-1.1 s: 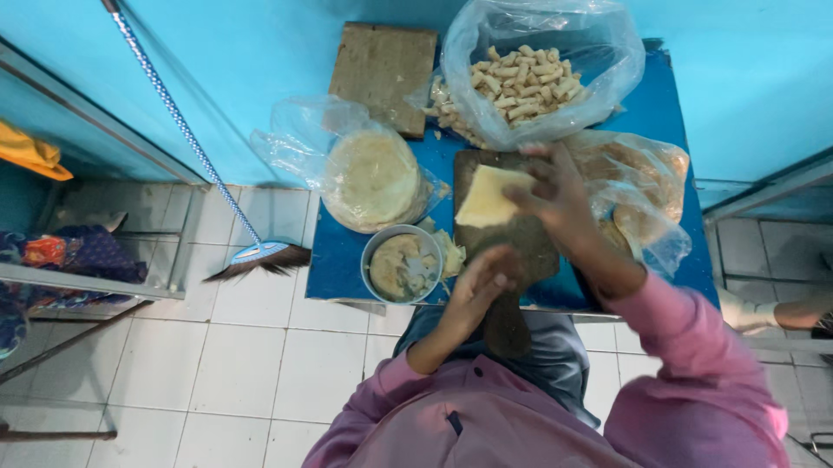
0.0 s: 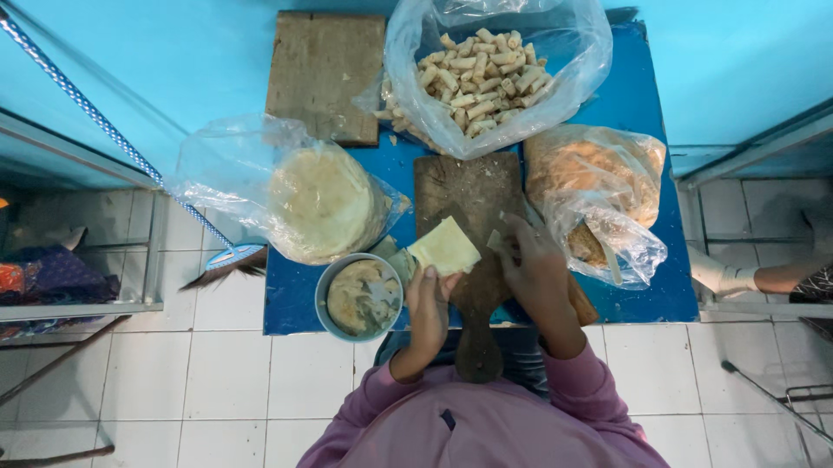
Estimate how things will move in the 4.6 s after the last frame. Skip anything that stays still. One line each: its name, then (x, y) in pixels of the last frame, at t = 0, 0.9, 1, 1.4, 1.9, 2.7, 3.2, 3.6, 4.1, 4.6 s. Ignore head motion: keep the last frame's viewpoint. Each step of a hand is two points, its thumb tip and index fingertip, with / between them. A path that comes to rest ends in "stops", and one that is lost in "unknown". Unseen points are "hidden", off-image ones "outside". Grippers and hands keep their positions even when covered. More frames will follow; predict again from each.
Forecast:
thin pastry wrapper piece: hidden hidden hidden (536, 216) (475, 203) (476, 207) (483, 199) stops
left hand: (429, 269)/(443, 254) (437, 276)/(456, 283) (440, 275)/(457, 278) (423, 271)/(445, 258) (424, 273)/(446, 259) (430, 271)/(454, 254) (421, 267)/(447, 253) (437, 264)/(456, 252) (451, 264)/(460, 255) (446, 257)/(454, 252)
right hand: (500, 244)/(507, 218) (449, 282)/(470, 252) (456, 273)/(475, 249) (543, 216)/(572, 189) (493, 226)/(491, 184) (500, 195)/(498, 165) (455, 279)/(464, 251) (463, 268)/(470, 244) (476, 257)/(489, 233) (484, 255)/(496, 223)

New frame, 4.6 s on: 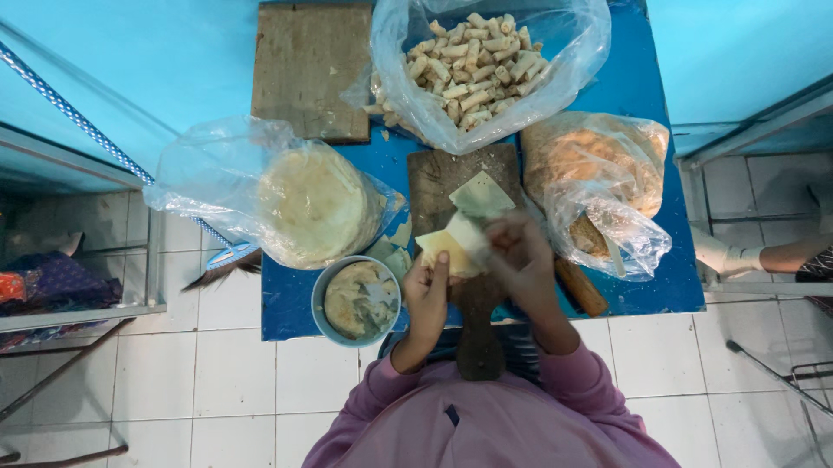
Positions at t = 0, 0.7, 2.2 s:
thin pastry wrapper piece: (469, 234) (468, 201) (472, 201)
right hand: (483, 252)/(495, 219) (488, 224)/(493, 196) (485, 232)/(484, 212)

